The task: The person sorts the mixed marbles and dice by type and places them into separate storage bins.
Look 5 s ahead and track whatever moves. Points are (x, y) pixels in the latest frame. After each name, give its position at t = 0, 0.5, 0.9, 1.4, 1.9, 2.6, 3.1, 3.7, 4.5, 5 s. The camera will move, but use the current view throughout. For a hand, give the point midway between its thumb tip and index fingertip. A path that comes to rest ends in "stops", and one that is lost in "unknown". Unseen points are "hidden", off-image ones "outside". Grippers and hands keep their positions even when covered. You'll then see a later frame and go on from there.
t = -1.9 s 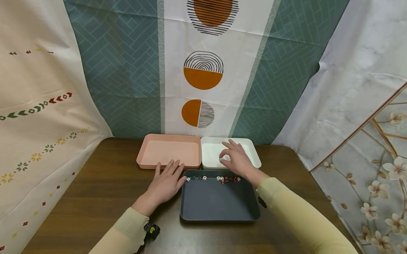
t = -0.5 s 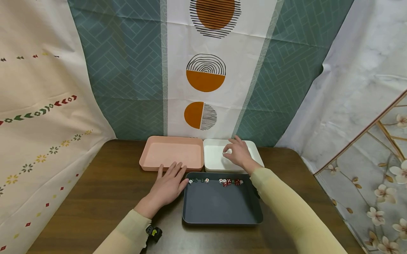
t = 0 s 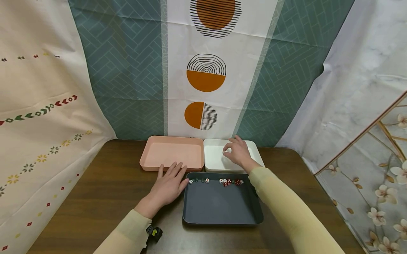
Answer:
small green die: (223, 152) (232, 153) stops
right hand: (222, 153) (223, 153) (224, 155) (225, 158) (219, 164) (208, 172) (199, 178) (194, 181) stops

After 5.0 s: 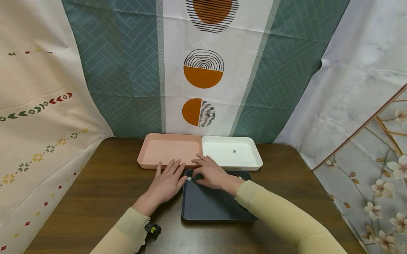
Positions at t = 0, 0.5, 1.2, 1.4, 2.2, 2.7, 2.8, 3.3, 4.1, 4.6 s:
small green die: (194, 179) (197, 178) (202, 173) (205, 171) (215, 164) (223, 160) (225, 159) (229, 155) (233, 152) (233, 153)
right hand: (193, 181) (196, 179) (201, 175) (203, 174) (215, 166) (223, 161) (224, 160) (229, 157) (233, 154) (233, 154)

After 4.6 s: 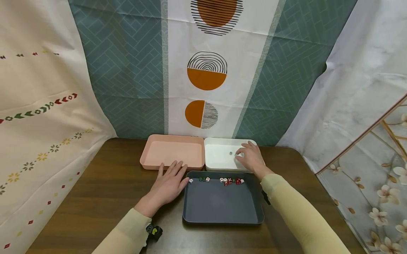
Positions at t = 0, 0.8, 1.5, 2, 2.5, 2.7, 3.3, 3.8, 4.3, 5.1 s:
small green die: (236, 155) (235, 155) (232, 145) stops
right hand: (235, 156) (234, 156) (236, 159) (233, 164) (227, 168) (224, 169) (214, 172) (205, 177) (200, 179) (200, 181)

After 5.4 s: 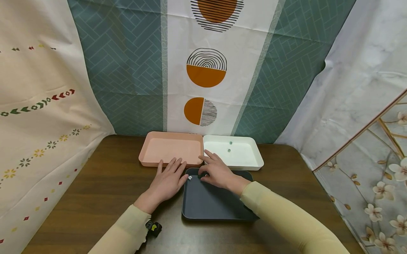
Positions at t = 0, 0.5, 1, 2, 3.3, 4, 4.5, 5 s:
small green die: (200, 176) (201, 177) (201, 178) (211, 168) (235, 158) (237, 156) stops
right hand: (198, 179) (199, 180) (199, 179) (210, 170) (234, 160) (237, 157) stops

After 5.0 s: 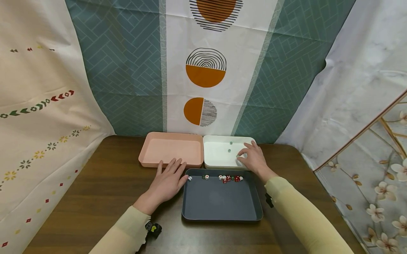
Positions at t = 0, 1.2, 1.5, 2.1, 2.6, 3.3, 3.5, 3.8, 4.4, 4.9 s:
small green die: (238, 156) hidden hidden hidden (256, 160) stops
right hand: (238, 158) (239, 157) (241, 157) (233, 161) (225, 164) (215, 170) (212, 173) (208, 175) (203, 179) (204, 180)

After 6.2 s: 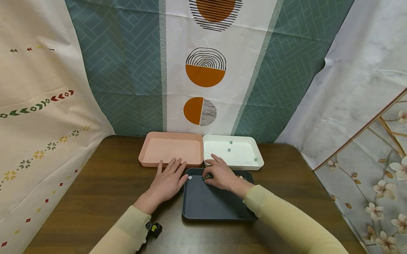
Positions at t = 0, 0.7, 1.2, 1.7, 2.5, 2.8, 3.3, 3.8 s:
small green die: (204, 179) (208, 175) (215, 169) (224, 164) (236, 157) (238, 156) (241, 156) (241, 157)
right hand: (203, 181) (207, 177) (214, 171) (223, 166) (235, 158) (238, 157) stops

